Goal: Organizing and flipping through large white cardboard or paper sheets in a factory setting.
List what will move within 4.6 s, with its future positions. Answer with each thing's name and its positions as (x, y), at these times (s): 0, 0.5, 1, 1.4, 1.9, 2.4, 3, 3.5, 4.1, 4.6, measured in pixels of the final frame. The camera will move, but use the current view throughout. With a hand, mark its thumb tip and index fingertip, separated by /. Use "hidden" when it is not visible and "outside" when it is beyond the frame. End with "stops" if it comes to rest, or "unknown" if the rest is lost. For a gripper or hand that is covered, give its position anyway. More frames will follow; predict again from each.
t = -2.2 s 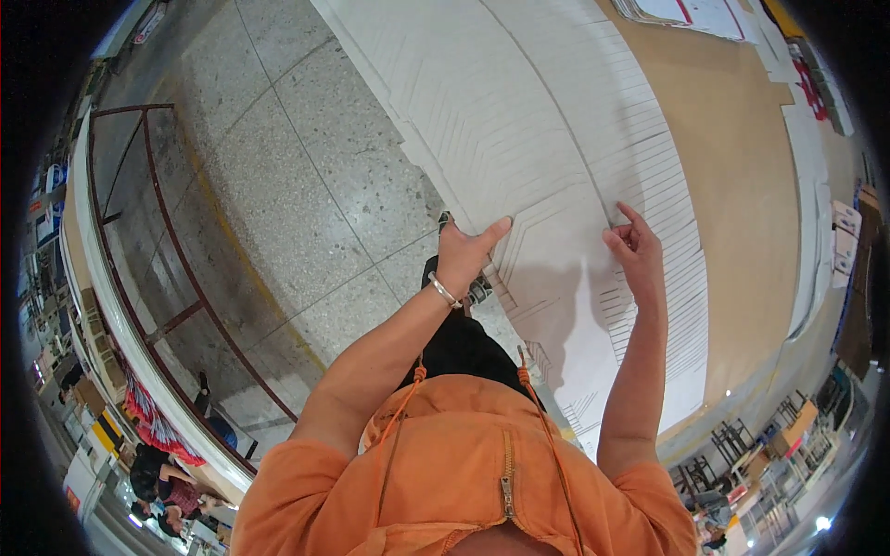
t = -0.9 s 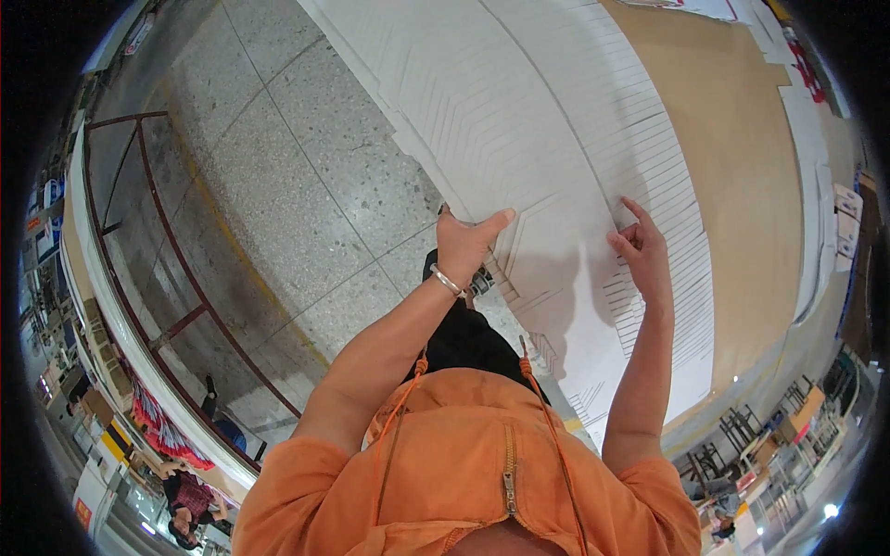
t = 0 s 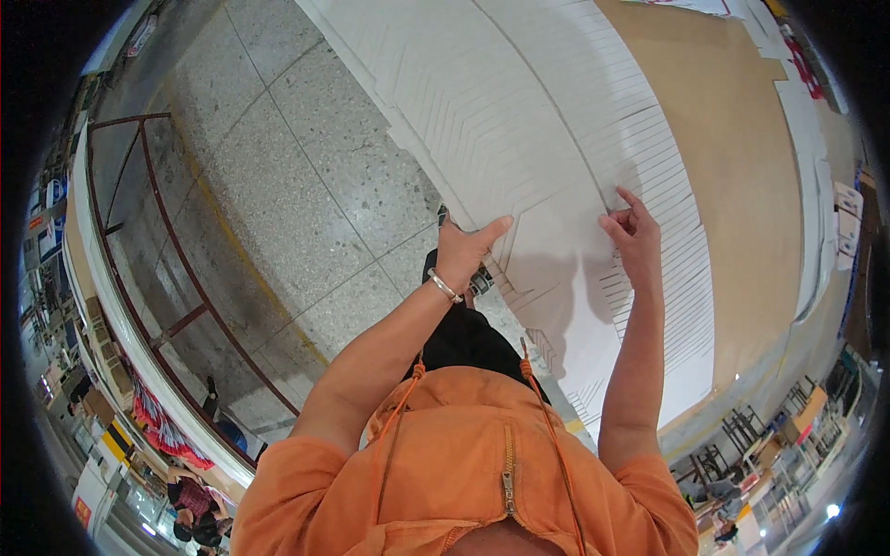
fanned stack of white die-cut cardboard sheets: (556, 192) (539, 176) (522, 172) (522, 172) (531, 160) (521, 150) (532, 126) (535, 103) (481, 88) (470, 96)
left hand: (510, 222)/(484, 201) (493, 212)/(476, 203) (595, 166)/(603, 134) (697, 311)/(717, 292) (698, 315)/(719, 298) (690, 261)/(708, 237) (664, 174)/(677, 154) (562, 82)/(568, 82) (501, 30)/(505, 33) (480, 5)/(486, 9)
right hand: (602, 221)/(618, 192) (599, 221)/(612, 191) (672, 369)/(689, 380) (559, 421)/(547, 416) (569, 394)/(558, 392) (551, 364)/(550, 347) (527, 325)/(529, 310) (489, 262)/(499, 259) (460, 203)/(466, 197) (431, 181)/(441, 168)

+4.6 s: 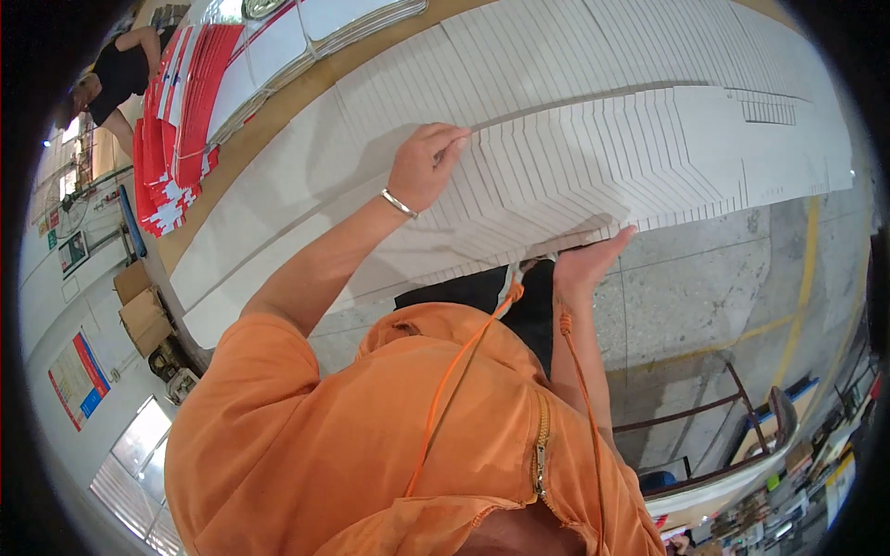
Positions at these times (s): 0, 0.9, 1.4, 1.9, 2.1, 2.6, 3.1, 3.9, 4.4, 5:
fanned stack of white die-cut cardboard sheets: (508, 146) (474, 125) (486, 121) (535, 121) (535, 121) (578, 110) (605, 98) (601, 93) (601, 93) (613, 95)
left hand: (461, 142)/(463, 136) (368, 183)/(365, 170) (424, 94)/(419, 73) (498, 27)/(481, 4) (498, 28)/(481, 6) outside outside outside outside (709, 1)/outside
right hand: (630, 233)/(609, 212) (514, 246)/(502, 218) (596, 244)/(587, 209) (627, 225)/(616, 208) (620, 222)/(612, 220) (739, 227)/(725, 210) (748, 202)/(742, 198) (747, 202)/(739, 195) (749, 203)/(742, 196) (759, 192)/(753, 194)

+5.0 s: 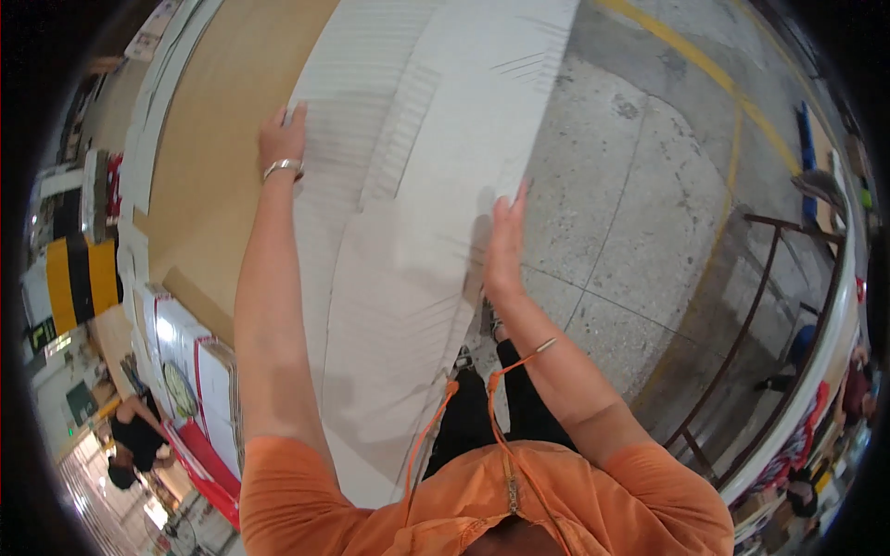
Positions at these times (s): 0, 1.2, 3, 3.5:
fanned stack of white die-cut cardboard sheets: (369, 278) (433, 42) stops
left hand: (304, 107)/(284, 110) outside (780, 389)/(784, 398) (765, 409)/(774, 404)
right hand: (504, 197)/(525, 181) (633, 286)/(633, 282) (675, 330)/(664, 326) (607, 374)/(599, 372)

